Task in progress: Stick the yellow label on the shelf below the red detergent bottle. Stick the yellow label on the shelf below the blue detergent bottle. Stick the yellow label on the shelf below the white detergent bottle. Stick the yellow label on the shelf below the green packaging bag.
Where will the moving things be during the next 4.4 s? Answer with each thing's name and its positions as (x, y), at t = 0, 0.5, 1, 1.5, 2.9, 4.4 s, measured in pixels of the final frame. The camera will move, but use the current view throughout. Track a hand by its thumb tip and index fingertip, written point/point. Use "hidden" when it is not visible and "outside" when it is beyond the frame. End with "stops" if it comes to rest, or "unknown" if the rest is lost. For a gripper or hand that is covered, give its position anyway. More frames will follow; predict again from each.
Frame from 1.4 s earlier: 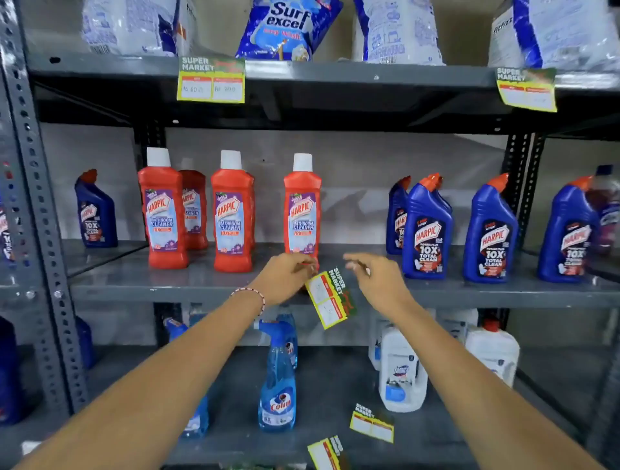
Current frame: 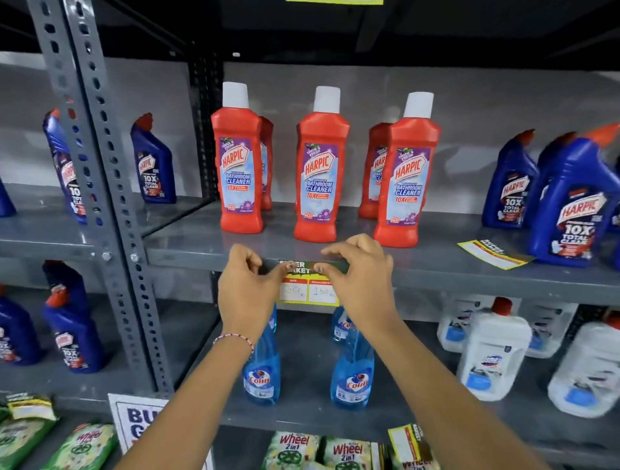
yellow supermarket price label: (495, 254) (486, 247) (506, 249) outside outside outside
yellow supermarket price label: (452, 411) (452, 411) (452, 411) (452, 411) (459, 411) (575, 468)
left hand: (286, 261)/(259, 270) (438, 244)/(444, 241) (479, 231)/(474, 224) outside (446, 406)/(437, 385) (421, 440)/(418, 432)
right hand: (319, 266)/(322, 251) (491, 253)/(506, 248) (507, 258)/(504, 235) outside (461, 424)/(464, 402) (511, 458)/(500, 452)

